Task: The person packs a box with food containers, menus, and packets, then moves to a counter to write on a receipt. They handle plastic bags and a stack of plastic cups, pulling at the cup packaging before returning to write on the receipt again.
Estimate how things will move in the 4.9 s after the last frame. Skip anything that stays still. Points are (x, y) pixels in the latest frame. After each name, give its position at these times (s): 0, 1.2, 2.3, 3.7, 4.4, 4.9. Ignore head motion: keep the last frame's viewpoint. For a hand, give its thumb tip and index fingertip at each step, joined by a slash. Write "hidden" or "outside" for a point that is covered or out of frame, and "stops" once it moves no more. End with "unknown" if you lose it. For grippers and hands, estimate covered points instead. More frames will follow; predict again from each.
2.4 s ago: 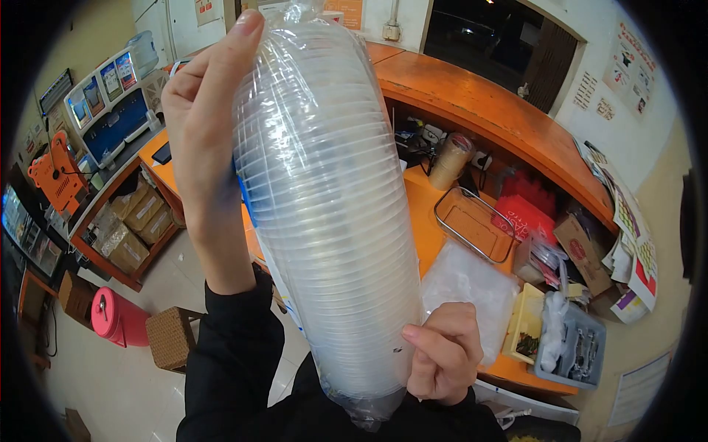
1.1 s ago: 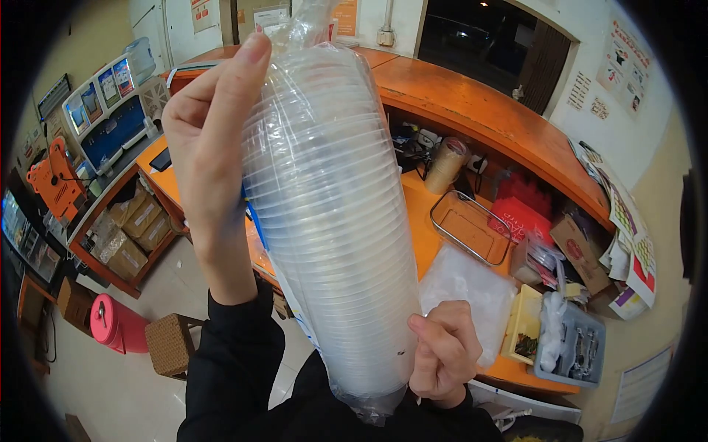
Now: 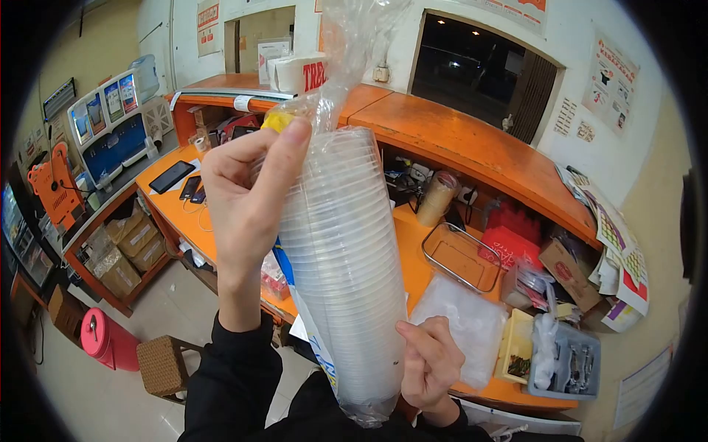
stack of clear plastic cups in a plastic sleeve: (341, 265) (352, 253) (372, 279) (415, 265) (412, 280) (412, 281)
left hand: (299, 124)/(304, 166) (329, 134)/(327, 169) (369, 167)/(359, 203) (425, 180)/(408, 210) (429, 207)/(405, 232) (431, 213)/(405, 233)
right hand: (406, 348)/(398, 324) (400, 339)/(393, 309) (411, 354)/(411, 328) (433, 342)/(440, 311) (432, 346)/(437, 319) (433, 347)/(437, 318)

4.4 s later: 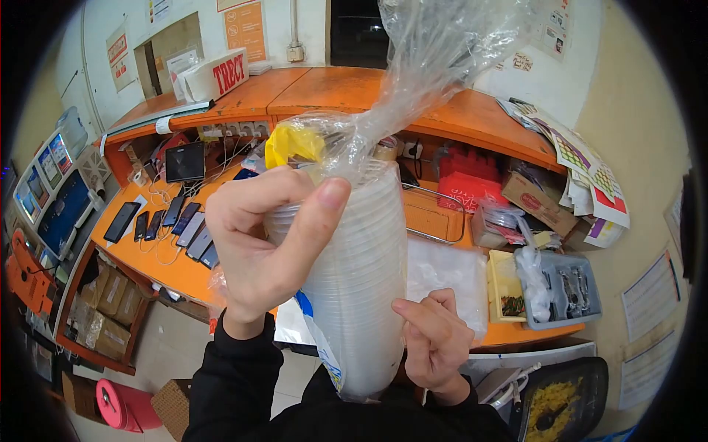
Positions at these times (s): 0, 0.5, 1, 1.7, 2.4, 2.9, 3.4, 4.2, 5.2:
left hand: (335, 188)/(318, 224) (339, 194)/(319, 225) (351, 201)/(330, 226) (348, 217)/(323, 242) (340, 228)/(316, 250) (336, 234)/(307, 253) (337, 251)/(309, 263) (348, 270)/(323, 280) (336, 264)/(322, 273)
right hand: (404, 328)/(396, 303) (405, 328)/(395, 302) (408, 323)/(400, 296) (404, 322)/(394, 294) (399, 321)/(383, 288) (391, 313)/(380, 281) (389, 316)/(377, 286) (390, 317)/(381, 283) (383, 307)/(373, 272)

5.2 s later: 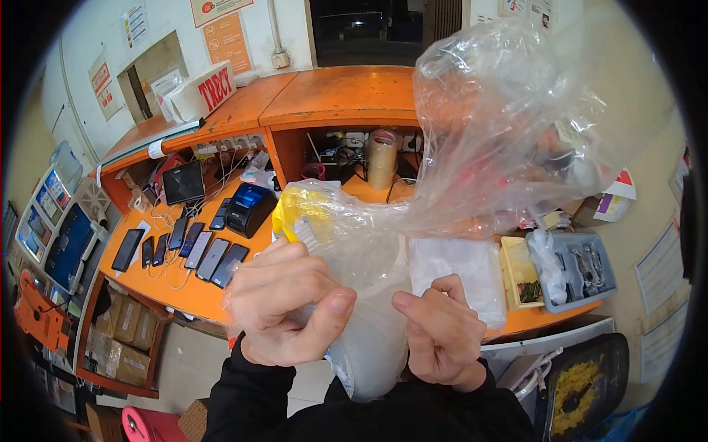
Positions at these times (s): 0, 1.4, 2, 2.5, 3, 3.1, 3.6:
stack of clear plastic cups in a plastic sleeve: (363, 304) (251, 381) (268, 424) (339, 348) (269, 323) (264, 326) hidden
black pen: hidden hidden (305, 322) (305, 322) (305, 322) (305, 322) (306, 303)
left hand: (353, 291)/(339, 301) (273, 395)/(255, 401) (282, 427)/(272, 419) (287, 434)/(285, 432) (304, 425)/(307, 425) (300, 427)/(305, 427) (272, 390)/(274, 387)
right hand: (405, 323)/(391, 293) (291, 373)/(269, 355) (291, 429)/(286, 421) (364, 355)/(367, 359) (273, 319)/(269, 319) (270, 320)/(265, 321) (299, 317)/(297, 313)

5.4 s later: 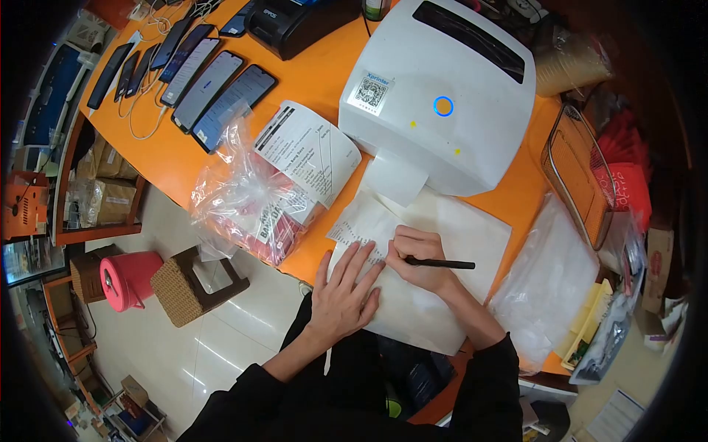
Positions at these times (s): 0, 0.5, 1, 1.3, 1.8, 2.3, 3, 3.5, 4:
black pen: (438, 263) (437, 261) (442, 238) (450, 279) (436, 314) (412, 264) (402, 349) (246, 425) (260, 347)
small white notepad: hidden hidden hidden hidden hidden hidden hidden (113, 262) (211, 264)
left hand: (375, 291)/(379, 263) (377, 289)/(381, 262) (376, 291)/(379, 267) (376, 293)/(384, 266) (286, 300)/(293, 271) (110, 70)/(106, 55) unknown
right hand: (392, 248)/(409, 255) (392, 246)/(408, 255) (427, 216)/(406, 233) (448, 259)/(419, 255) (434, 297)/(449, 283) (418, 254)/(443, 246) (415, 335)/(447, 344) (136, 330)/(230, 432) (212, 304)/(266, 325)

